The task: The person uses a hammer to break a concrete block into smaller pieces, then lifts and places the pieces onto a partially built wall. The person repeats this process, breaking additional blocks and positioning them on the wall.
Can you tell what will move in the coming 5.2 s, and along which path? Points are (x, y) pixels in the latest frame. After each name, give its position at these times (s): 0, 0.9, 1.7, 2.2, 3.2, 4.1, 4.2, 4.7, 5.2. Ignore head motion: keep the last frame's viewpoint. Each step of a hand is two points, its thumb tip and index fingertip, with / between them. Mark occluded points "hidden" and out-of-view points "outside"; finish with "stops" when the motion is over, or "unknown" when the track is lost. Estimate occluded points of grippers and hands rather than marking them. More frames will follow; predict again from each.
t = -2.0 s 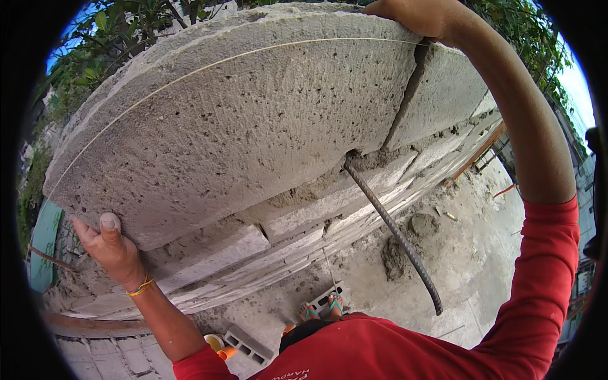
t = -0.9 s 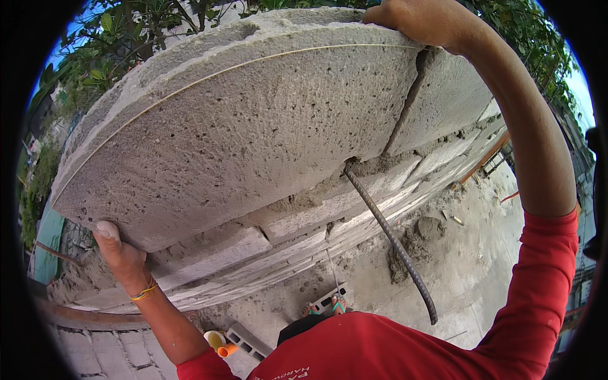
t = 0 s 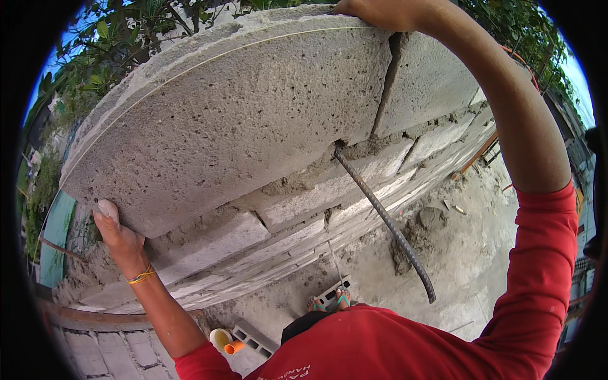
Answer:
grey hollow concrete block: (233, 122) (225, 126) (235, 124) (220, 126) (183, 146) (229, 133) (227, 132) (215, 128) (209, 132)
left hand: (97, 214)/(102, 190) (115, 208)/(116, 185) (117, 212)/(120, 192) (128, 202)/(124, 177) (103, 207)/(115, 172) (124, 220)/(123, 205) (126, 219)/(124, 205) (107, 211)/(92, 191) (96, 190)/(87, 173)
right hand: (355, 20)/(355, 17) (331, 11)/(363, 18) outside outside (230, 78)/(227, 36) (353, 9)/(382, 17) stops

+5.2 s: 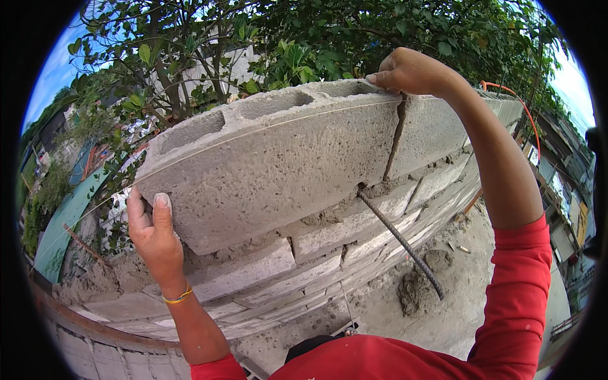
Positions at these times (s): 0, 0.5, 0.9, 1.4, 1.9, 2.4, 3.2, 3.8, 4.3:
grey hollow concrete block: (271, 166) (269, 168) (256, 172) (263, 167) (258, 168) (267, 164) (275, 191) (316, 248) (287, 267)
left hand: (157, 196)/(141, 180) (191, 212)/(153, 189) (153, 201)/(125, 166) (124, 164)/(131, 144) (165, 207)/(148, 182) (165, 210)/(153, 187) (86, 248)/(95, 227) (154, 303)/(161, 280) (187, 322)/(182, 286)
right hand: (372, 82)/(390, 89) (366, 89)/(389, 88) (391, 139)/(396, 131) (353, 121)/(363, 89) (326, 119)/(355, 99) (308, 106)/(345, 98) (281, 47)/(352, 52) (438, 134)/(467, 136) (438, 159)/(464, 151)

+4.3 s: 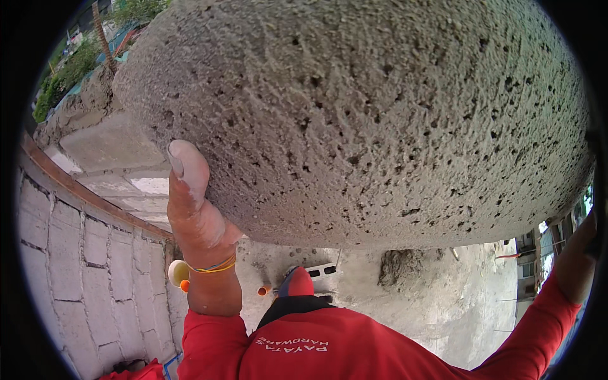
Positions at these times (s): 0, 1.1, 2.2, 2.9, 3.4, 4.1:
grey hollow concrete block: (356, 123) (355, 66) (377, 247) (373, 258) (367, 268) (355, 271)
left hand: (164, 160)/(181, 115) (148, 92)/(182, 104) (353, 280)/(328, 257) (341, 286)/(326, 268) (334, 270)/(330, 269) (330, 261)/(319, 266)
right hand: (532, 115)/(549, 129) (514, 65)/(516, 47) (408, 245)/(409, 233) (402, 265)/(404, 258) (399, 274)/(401, 269) (343, 301)/(345, 300)

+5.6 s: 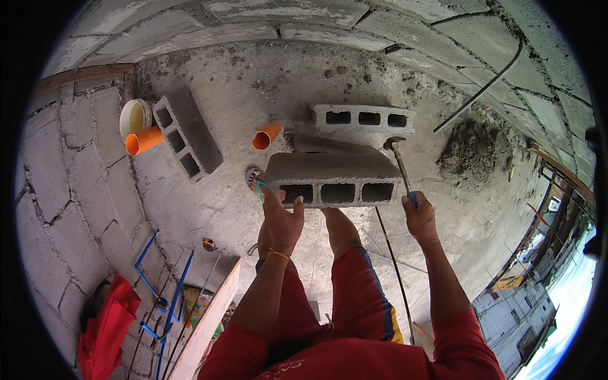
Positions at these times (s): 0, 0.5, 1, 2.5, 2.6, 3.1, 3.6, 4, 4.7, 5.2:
claw hammer with blue grip: (403, 173) (210, 235) (356, 183) (380, 115) (378, 132) (383, 120) (379, 133) (389, 129) (385, 145) (390, 137)
left hand: (300, 199)/(285, 193) (325, 189)/(311, 191) (322, 188)/(313, 196) (316, 189)/(312, 198) (315, 188)/(312, 197) (313, 186)/(308, 195) (312, 186)/(308, 196) (311, 186)/(306, 189) stops
right hand: (404, 197)/(409, 198) (293, 254)/(296, 224) (387, 226)/(389, 209) (398, 135)/(403, 140) (397, 138)/(403, 142) (399, 144)/(404, 148) (397, 145)/(402, 148) (402, 152)/(408, 153) stops

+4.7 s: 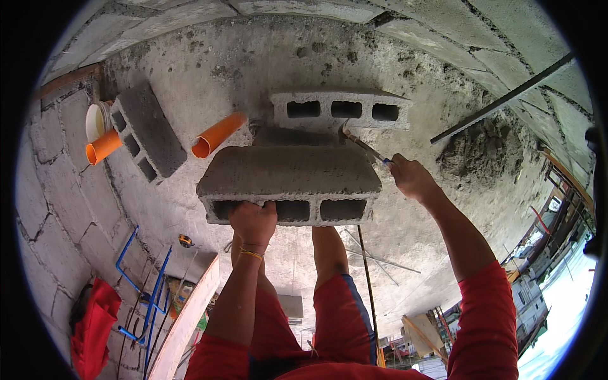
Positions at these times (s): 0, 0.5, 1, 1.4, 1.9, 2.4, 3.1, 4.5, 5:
claw hammer with blue grip: (368, 147) (373, 138) (369, 119) (367, 122) (364, 125) (362, 149) (383, 125) (364, 127) (359, 151)
right hand: (391, 164)/(397, 166) (391, 160)/(396, 163) (387, 153)/(392, 158) (385, 153)/(391, 155) (387, 156)/(393, 157) (386, 165)/(394, 168) (389, 161)/(394, 162) (386, 157)/(392, 157) (382, 169)/(391, 169)

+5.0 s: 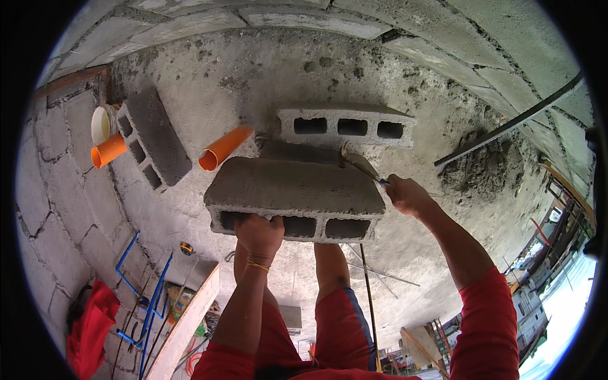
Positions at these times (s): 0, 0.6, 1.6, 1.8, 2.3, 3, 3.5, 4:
claw hammer with blue grip: (364, 169) (368, 170) (377, 159) (373, 174) (377, 161) (367, 168) (371, 143) (378, 138)
right hand: (386, 187)/(394, 187) (389, 192)/(397, 193) (391, 195)/(396, 194) (390, 196)/(397, 198) (394, 185)/(400, 187) (389, 184)/(397, 185) (388, 174)/(394, 174) (392, 175)/(400, 176)

